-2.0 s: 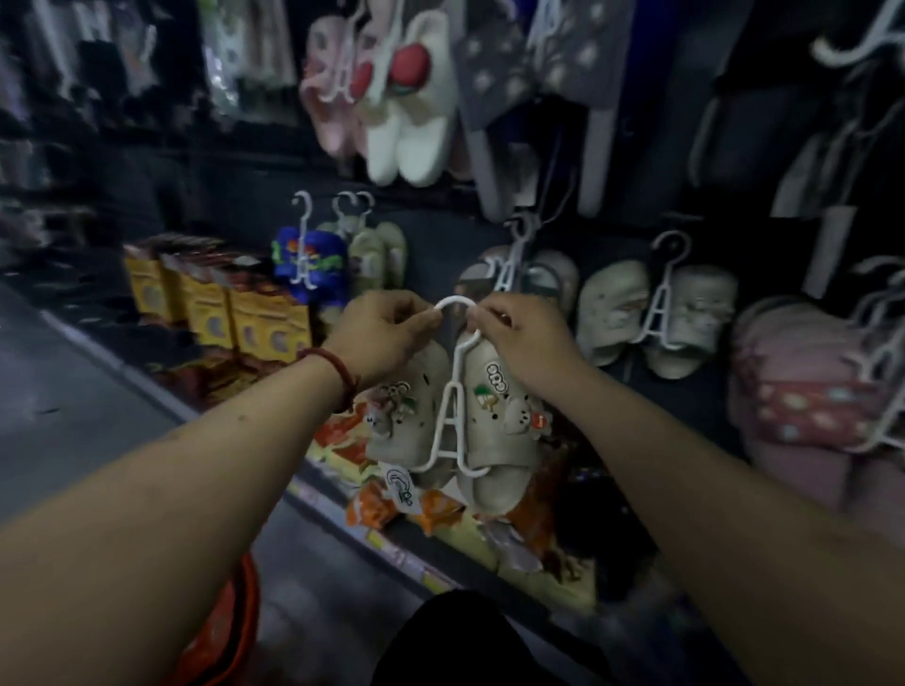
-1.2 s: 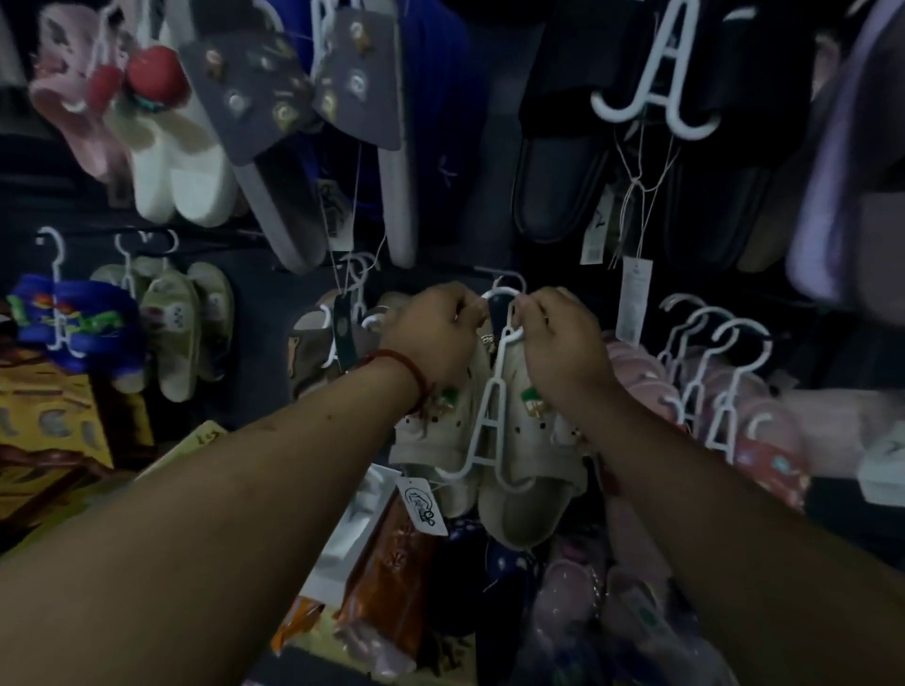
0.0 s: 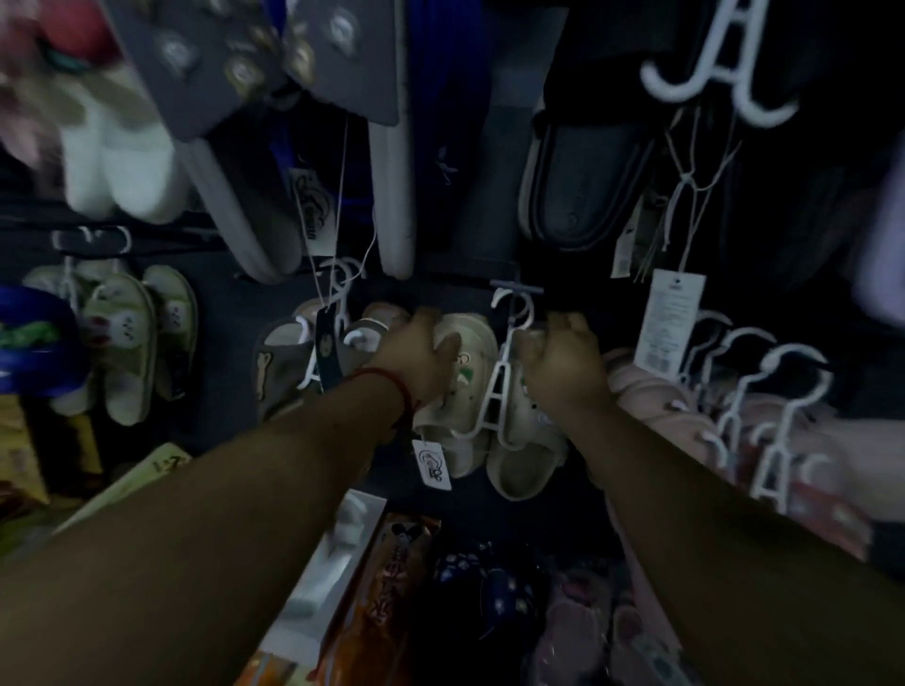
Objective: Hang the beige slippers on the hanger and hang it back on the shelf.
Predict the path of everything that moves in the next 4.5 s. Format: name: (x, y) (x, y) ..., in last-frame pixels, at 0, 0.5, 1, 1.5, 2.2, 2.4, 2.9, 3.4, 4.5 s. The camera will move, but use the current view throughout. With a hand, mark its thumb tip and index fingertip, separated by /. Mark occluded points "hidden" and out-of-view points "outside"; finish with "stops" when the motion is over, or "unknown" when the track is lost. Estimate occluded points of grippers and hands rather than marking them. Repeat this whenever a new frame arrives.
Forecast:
left hand: (454, 335)/(434, 315) (266, 503)/(251, 428) unknown
right hand: (521, 335)/(543, 332) (344, 460)/(365, 400) outside unknown

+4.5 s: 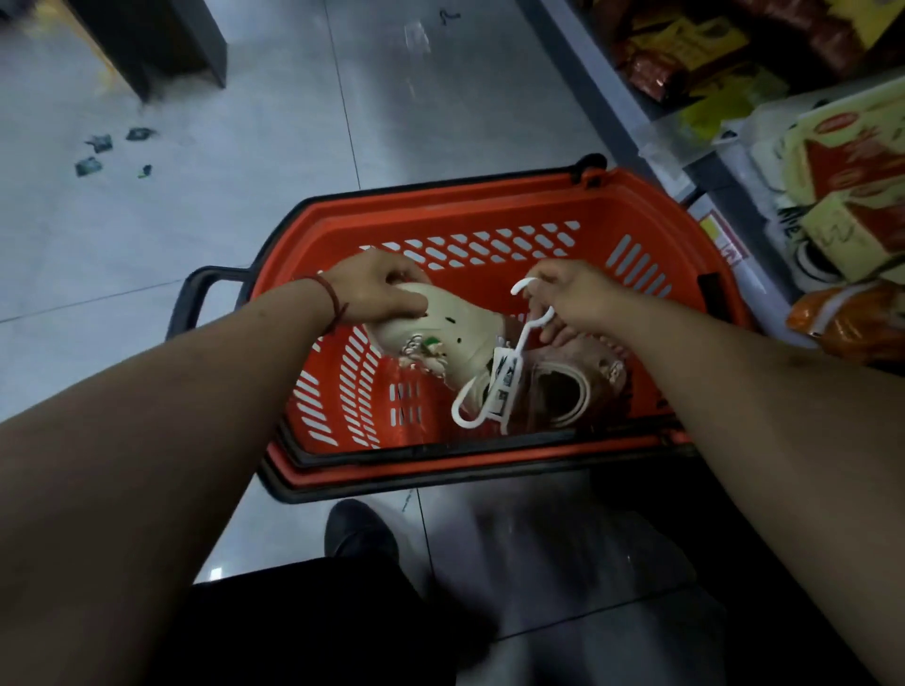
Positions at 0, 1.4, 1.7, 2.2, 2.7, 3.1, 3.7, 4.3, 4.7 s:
beige clog slipper with charms: (438, 337) (341, 297) (351, 300) (361, 298) (385, 300) (398, 300) (429, 294) (371, 348) (370, 338)
white plastic slipper hanger: (509, 361) (544, 306) (511, 326) (438, 269) (465, 256) (492, 235) (488, 227) (435, 242) (427, 259)
left hand: (426, 307)/(434, 291) (286, 208)/(291, 230) (305, 217)/(301, 239) (322, 171)/(332, 194) (376, 202)/(378, 202) (411, 187)/(403, 182) (453, 233)/(449, 170) (445, 225)/(428, 229) (438, 221)/(428, 230)
right hand: (530, 284)/(523, 300) (429, 206)/(438, 224) (414, 242)/(418, 265) (402, 120)/(391, 141) (468, 85)/(464, 102) (503, 65)/(488, 87) (452, 74)/(439, 105) (395, 99)/(391, 111) (425, 105)/(419, 99)

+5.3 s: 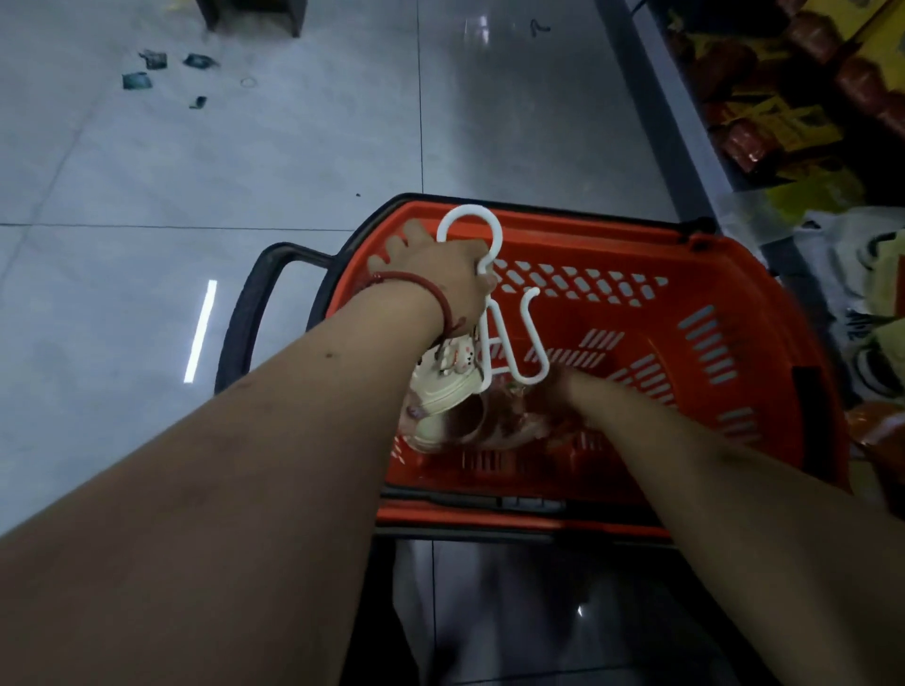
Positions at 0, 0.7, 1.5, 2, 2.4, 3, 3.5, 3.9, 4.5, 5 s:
beige clog slipper with charms: (441, 382) (427, 367) (468, 422) (447, 398) (440, 386) (432, 379) (442, 381) (413, 372) (442, 362) (495, 381)
beige clog slipper with charms: (509, 420) (489, 408) (714, 377) (659, 348) (612, 334) (600, 325) (625, 292) (596, 312) (637, 357) outside
white plastic slipper hanger: (492, 314) (479, 311) (547, 373) (511, 332) (507, 320) (500, 316) (507, 310) (470, 288) (519, 298) (607, 296)
left hand: (490, 268)/(481, 258) (480, 260)/(469, 269) (580, 306)/(545, 308) (526, 263)/(492, 289) (519, 242)/(490, 276) (518, 240)/(494, 263) (528, 218)/(513, 272) (477, 187)/(459, 252) (572, 253)/(553, 273) (627, 279)/(613, 233)
right hand: (519, 409)/(516, 408) (510, 387)/(516, 377) (648, 340)/(661, 305) (586, 332)/(587, 288) (561, 323)/(593, 279) (545, 338)/(574, 273) (596, 343)/(615, 211) (606, 376)/(609, 225) (543, 313)/(551, 336) (604, 292)/(625, 350)

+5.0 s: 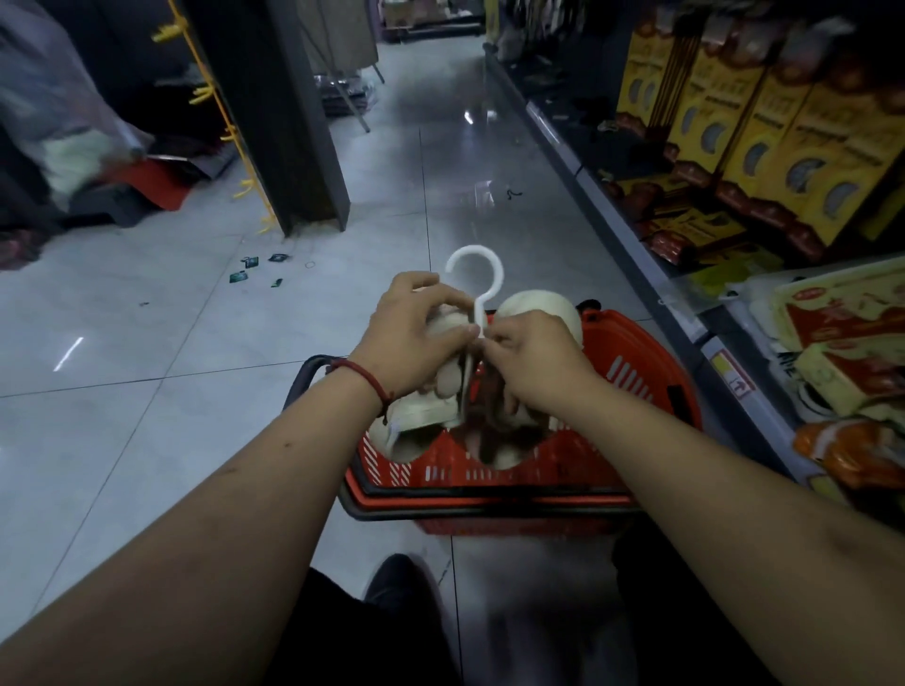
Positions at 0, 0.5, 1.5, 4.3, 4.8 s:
beige clog slipper with charms: (427, 389) (680, 283) outside hidden hidden
beige clog slipper with charms: (523, 375) (765, 436) hidden hidden hidden
white plastic slipper hanger: (475, 339) (745, 293) hidden hidden hidden
left hand: (479, 329)/(474, 311) (716, 322)/(701, 298) unknown
right hand: (476, 338)/(489, 364) (778, 283)/(765, 333) unknown

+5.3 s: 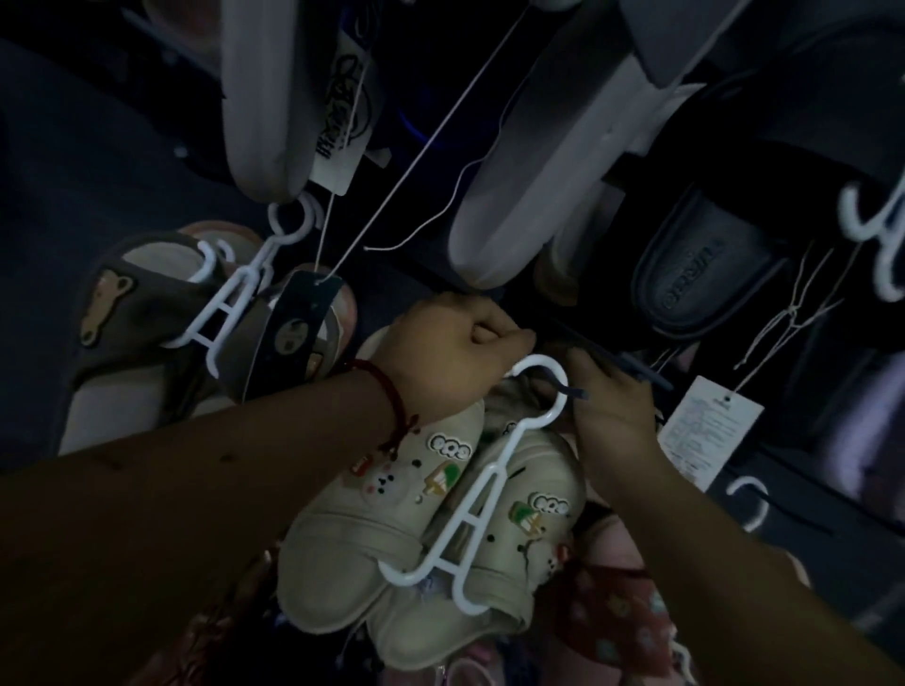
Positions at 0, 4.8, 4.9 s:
left hand: (527, 335)/(522, 345) (744, 473)/(745, 476) (751, 486)/(758, 487)
right hand: (549, 360)/(537, 364) (757, 484)/(736, 484) (760, 490)/(734, 489)

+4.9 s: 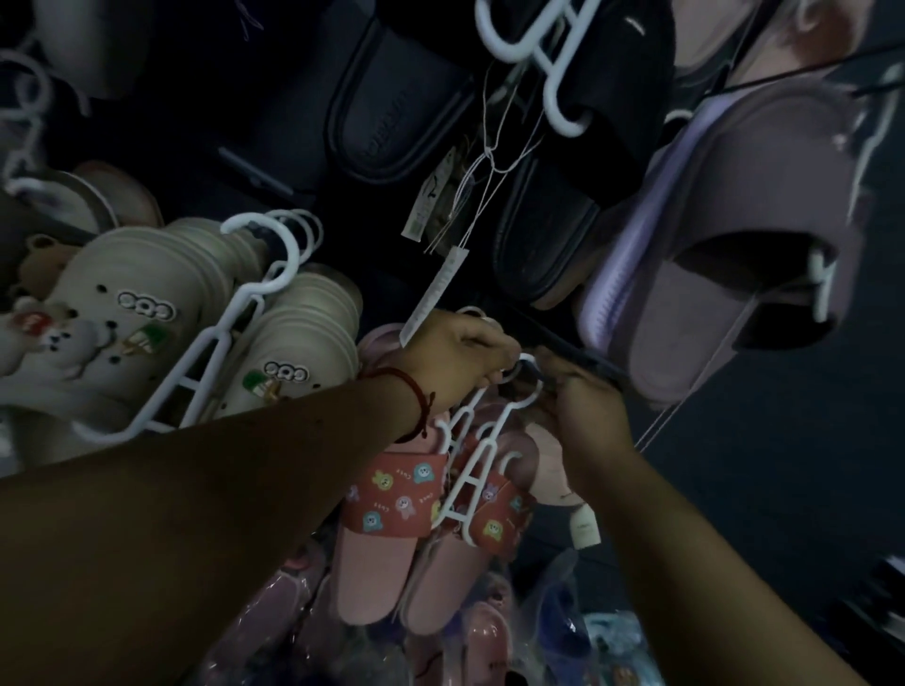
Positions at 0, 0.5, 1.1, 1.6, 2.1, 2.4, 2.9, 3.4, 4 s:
left hand: (514, 352)/(519, 352) (505, 359)/(506, 357) (717, 25)/(694, 2) outside outside outside outside outside unknown
right hand: (527, 358)/(511, 361) (553, 373)/(541, 382) (815, 134)/(805, 120) outside outside outside outside outside unknown

